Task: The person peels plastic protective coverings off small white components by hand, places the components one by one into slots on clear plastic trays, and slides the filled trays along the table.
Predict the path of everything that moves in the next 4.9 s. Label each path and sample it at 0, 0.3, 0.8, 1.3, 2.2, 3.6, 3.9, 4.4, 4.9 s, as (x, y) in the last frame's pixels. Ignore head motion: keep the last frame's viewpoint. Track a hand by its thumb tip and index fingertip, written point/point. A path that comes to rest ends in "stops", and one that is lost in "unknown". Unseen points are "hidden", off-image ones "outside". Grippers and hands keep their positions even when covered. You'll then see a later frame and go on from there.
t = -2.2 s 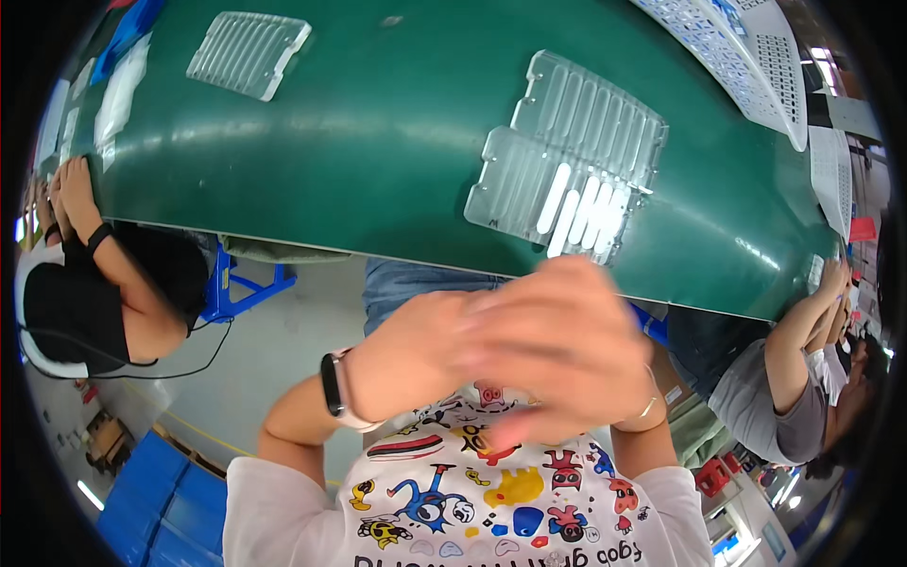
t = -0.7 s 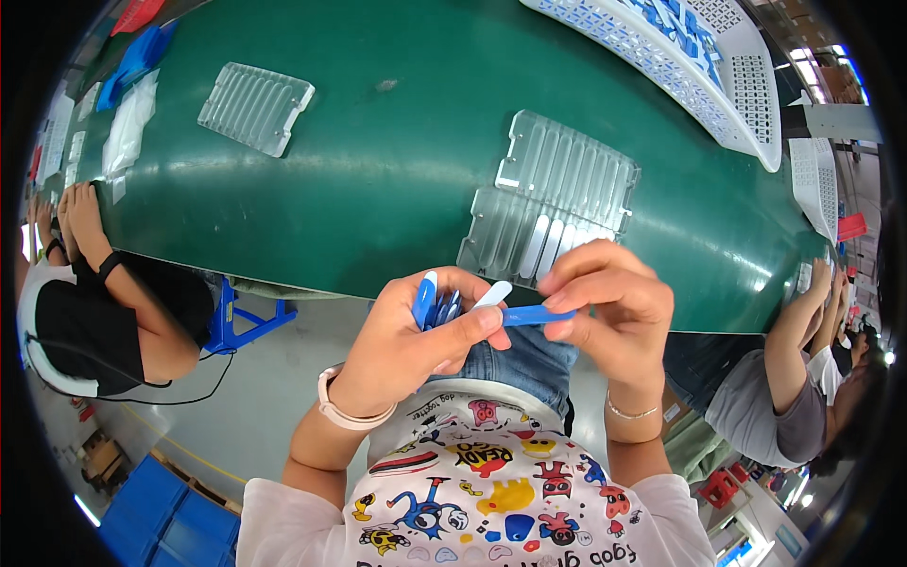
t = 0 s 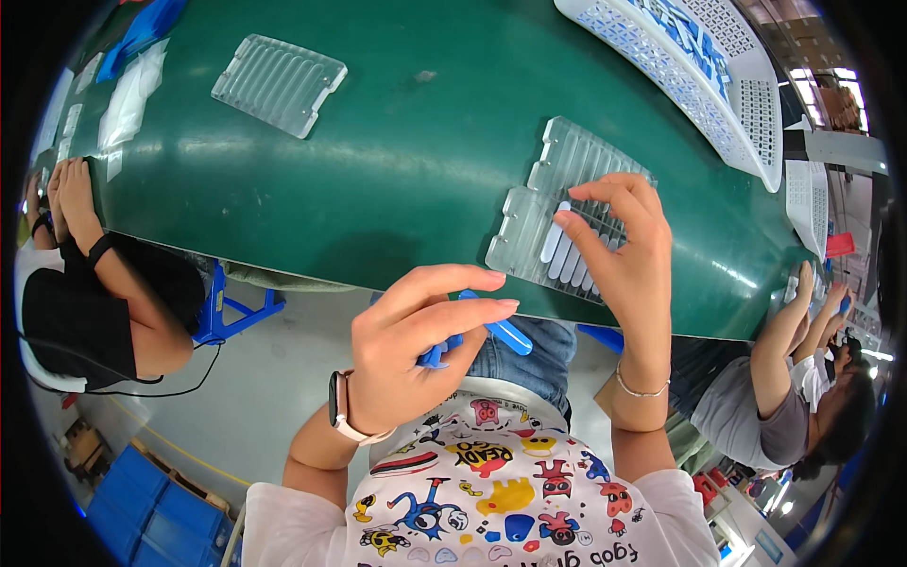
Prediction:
bunch of blue and white strips: (445, 343) (456, 336) (459, 308) (439, 285) (448, 341) (410, 278) (338, 286) (316, 300) (301, 319)
small white strip with blue backing: (499, 326) (514, 322) (527, 294) (549, 237) (544, 225) hidden hidden hidden hidden
small white strip with blue backing: hidden hidden hidden hidden hidden (535, 239) (561, 219) (527, 230) (526, 230)
small white strip with blue backing: hidden hidden hidden hidden hidden (459, 323) (459, 323) (459, 323) (439, 318)
left hand: (467, 321)/(505, 307) (483, 310)/(522, 296) (498, 292)/(524, 270) (489, 278)/(501, 240) (446, 254)/(519, 254) (457, 258)/(449, 289) (376, 260)/(379, 282) (346, 275)/(352, 295) (328, 287)/(335, 309)
right hand: (567, 219)/(583, 197) (567, 217)/(582, 195) (544, 332)/(546, 302) (567, 225)/(572, 205) (492, 353)/(505, 316) (572, 234)/(563, 207) (587, 235)/(588, 203) (529, 288)/(527, 254) (462, 333)/(447, 322)

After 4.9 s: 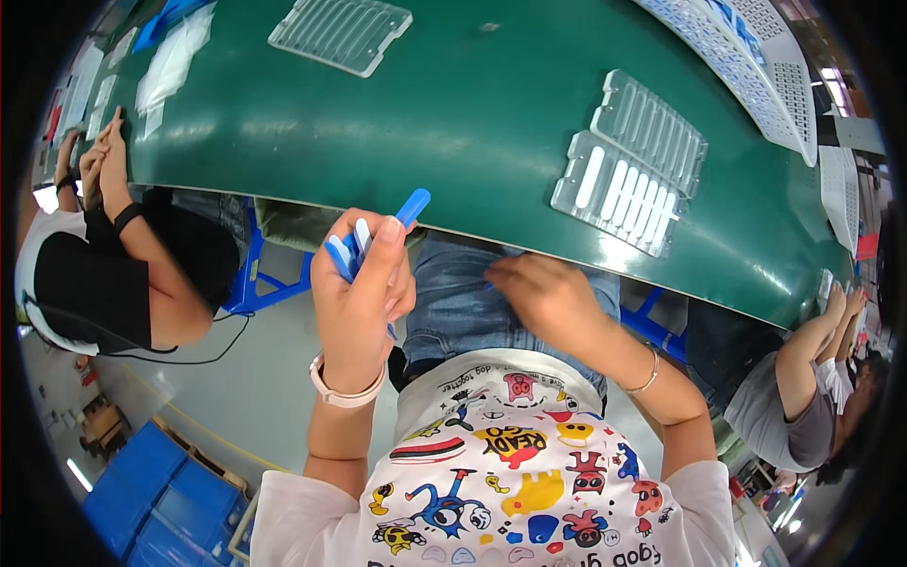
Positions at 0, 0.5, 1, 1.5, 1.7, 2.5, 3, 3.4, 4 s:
clear plastic slotted tray: (616, 194) (616, 194) (616, 194) (616, 194) (617, 193) (625, 193) (449, 3) outside outside
clear plastic slotted tray: (340, 31) (340, 31) (340, 31) (327, 43) (301, 90) (281, 124) (277, 126) (286, 126) (335, 126)
clear plastic slotted tray: (649, 132) (649, 132) (649, 132) (649, 132) (649, 132) (649, 132) (649, 132) (649, 132) (615, 135)
bunch of blue and white strips: (351, 252) (332, 247) (334, 169) (316, 119) (304, 170) (282, 208) (286, 212) (357, 184) (280, 154)
small white strip with blue backing: (614, 190) (614, 190) (614, 190) (614, 190) (614, 190) (624, 185) (439, 8) hidden hidden
small white strip with blue backing: (590, 177) (590, 177) (590, 177) (590, 177) (590, 177) (591, 173) (410, 13) hidden hidden
small white strip with blue backing: (490, 276) (544, 228) (612, 164) (596, 179) (596, 178) (596, 177) (431, 16) hidden hidden
left hand: (385, 217)/(389, 245) (372, 211)/(378, 231) (366, 142)/(371, 149) (297, 127)/(300, 108) (281, 180)/(280, 163) (270, 212)/(267, 200) (276, 223)/(274, 206) (337, 203)/(328, 184) (279, 159)/(273, 148)
right hand: (513, 294)/(498, 281) (515, 308)/(501, 300) (622, 166)/(623, 138) (615, 247)/(646, 180) (614, 281)/(637, 224) (638, 257)/(687, 203) (494, 85)/outside (303, 24)/outside (619, 178)/(630, 106)

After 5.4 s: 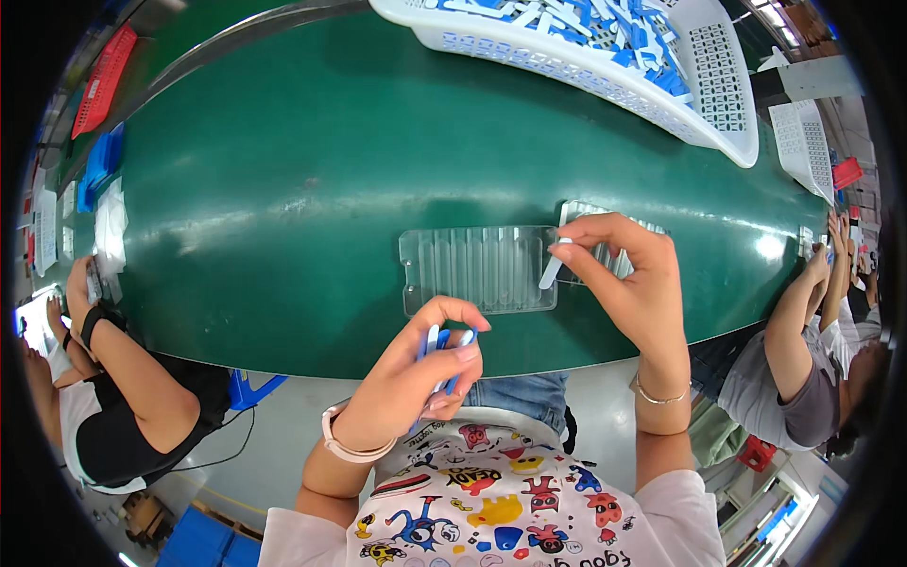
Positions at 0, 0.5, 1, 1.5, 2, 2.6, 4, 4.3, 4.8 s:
bunch of blue and white strips: (445, 354) (455, 369) (427, 380) (406, 354) (407, 361) (405, 346) hidden (428, 335) (502, 349)
small white strip with blue backing: hidden hidden (516, 367) (538, 250) (522, 269) stops
small white strip with blue backing: hidden hidden hidden (457, 362) (481, 326) (525, 251) (512, 222) (512, 222) (511, 246)
left hand: (478, 345)/(486, 323) (501, 376)/(470, 309) (500, 387)/(461, 334) (449, 335)/(465, 329) (468, 342)/(441, 299) (457, 336)/(456, 302) (440, 273)/(439, 260) (439, 341)/(434, 320) (480, 351)/(510, 288)
right hand: (565, 253)/(567, 241) (524, 328)/(493, 288) (524, 373)/(513, 351) (564, 290)/(560, 280) (555, 306)/(557, 264) (543, 293)/(547, 281) (513, 374)/(505, 382) (465, 301)/(462, 288) (489, 408)/(480, 403)

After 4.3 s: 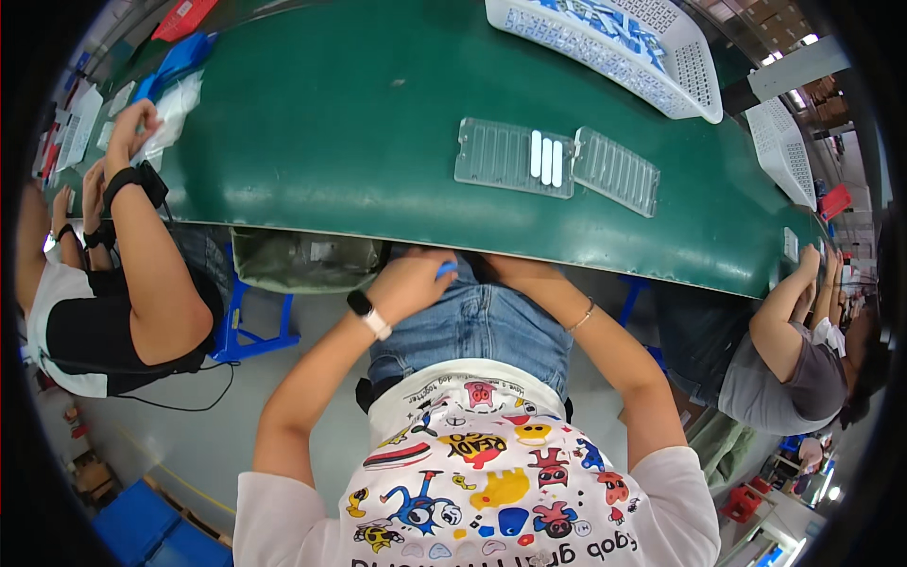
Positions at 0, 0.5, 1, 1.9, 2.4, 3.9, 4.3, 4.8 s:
bunch of blue and white strips: (445, 269) (527, 227) (508, 248) (453, 234) (458, 224) (436, 200) (453, 209) (397, 186)
small white strip with blue backing: hidden hidden (595, 251) (535, 142) (529, 157) (509, 156) stops
small white strip with blue backing: hidden hidden hidden hidden hidden (452, 182) (505, 196) (518, 195)
left hand: (455, 274)/(452, 258) (507, 232)/(536, 174) (500, 247)/(534, 200) (466, 234)/(476, 187) (480, 203)/(488, 183) (461, 180)/(468, 183) (496, 202)/(475, 208) (421, 181)/(435, 178)
right hand: (481, 249)/(479, 240) (502, 324)/(495, 315) (590, 266)/(586, 253) (531, 144)/(533, 137) (539, 153)/(527, 126) (533, 206)/(535, 172) (517, 203)/(516, 166) (528, 221)/(514, 200)

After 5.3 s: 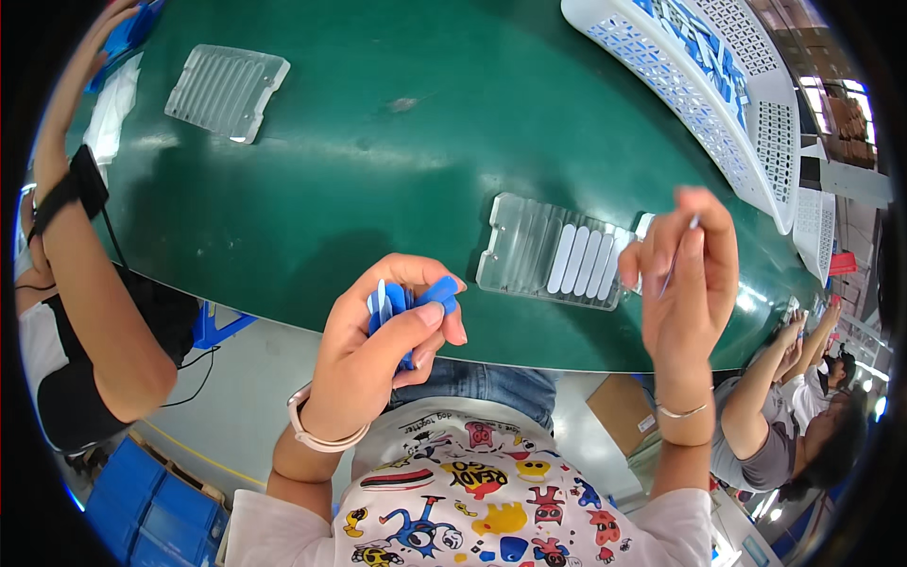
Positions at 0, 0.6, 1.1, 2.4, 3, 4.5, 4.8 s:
clear plastic slotted tray: (227, 92) (227, 92) (227, 92) (227, 92) (227, 92) (275, 84) (490, 101)
clear plastic slotted tray: (554, 251) (554, 251) (554, 251) (554, 251) (554, 251) (337, 228) (359, 235)
bunch of blue and white strips: (397, 312) (409, 330) (418, 321) (413, 318) (469, 342) (219, 85) (450, 67)
small white strip with blue backing: (611, 269) hidden hidden hidden hidden (397, 246) (398, 245)
small white strip with blue backing: (598, 265) hidden hidden hidden hidden (380, 237) (380, 237)
small white strip with blue backing: (585, 262) hidden hidden hidden hidden (360, 234) (362, 234)
small white strip with blue backing: (574, 259) hidden hidden hidden hidden (343, 229) (344, 229)
small white strip with blue backing: (680, 248) (560, 230) (541, 257) hidden hidden (325, 224) (326, 224)
left hand: (433, 310)/(451, 283) (445, 328)/(457, 295) (459, 319)/(455, 304) (457, 312)/(451, 270) (475, 323)/(505, 269) (225, 83)/(201, 94) (425, 83)/(398, 65)
right hand: (689, 238)/(668, 209) (565, 230)/(517, 156) (571, 260)/(561, 218) (539, 259)/(554, 204) (521, 224)/(526, 183) (457, 294)/(465, 174) (656, 299)/(691, 226)

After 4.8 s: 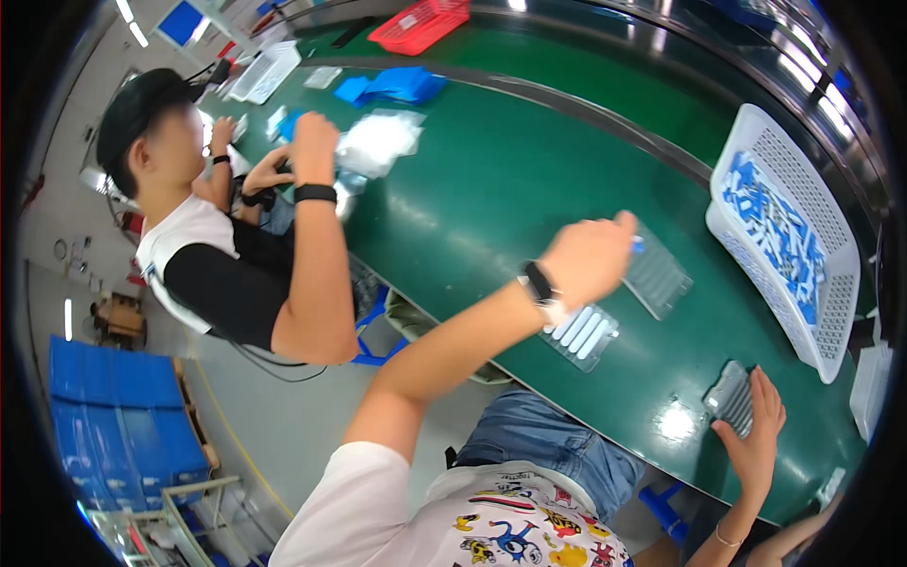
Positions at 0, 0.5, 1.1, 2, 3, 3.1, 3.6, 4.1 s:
clear plastic slotted tray: (652, 271) (668, 311) (679, 378) (661, 358) stops
clear plastic slotted tray: (734, 398) (719, 370) (737, 411) (736, 402) stops
bunch of blue and white strips: (636, 244) (632, 285) (623, 386) (631, 418) (631, 419) (632, 419) (641, 417) (627, 411)
small white strip with blue backing: hidden hidden hidden (706, 381) (682, 373) stops
small white strip with blue backing: hidden hidden hidden hidden (645, 398) (648, 397) (675, 398) (698, 365)
left hand: (621, 250)/(609, 233) (641, 280)/(612, 273) (648, 403)/(630, 392) (649, 386)/(658, 411) (627, 427)/(670, 401) (627, 430)/(670, 404) (661, 397)/(648, 428) (634, 350)/(666, 411)
right hand: (720, 431)/(755, 375) (701, 401)/(731, 355) (704, 438)/(727, 390) (704, 409)/(712, 396) (674, 403)/(690, 368) (676, 410)/(680, 400) (694, 399)/(695, 393) (708, 363)/(712, 349)

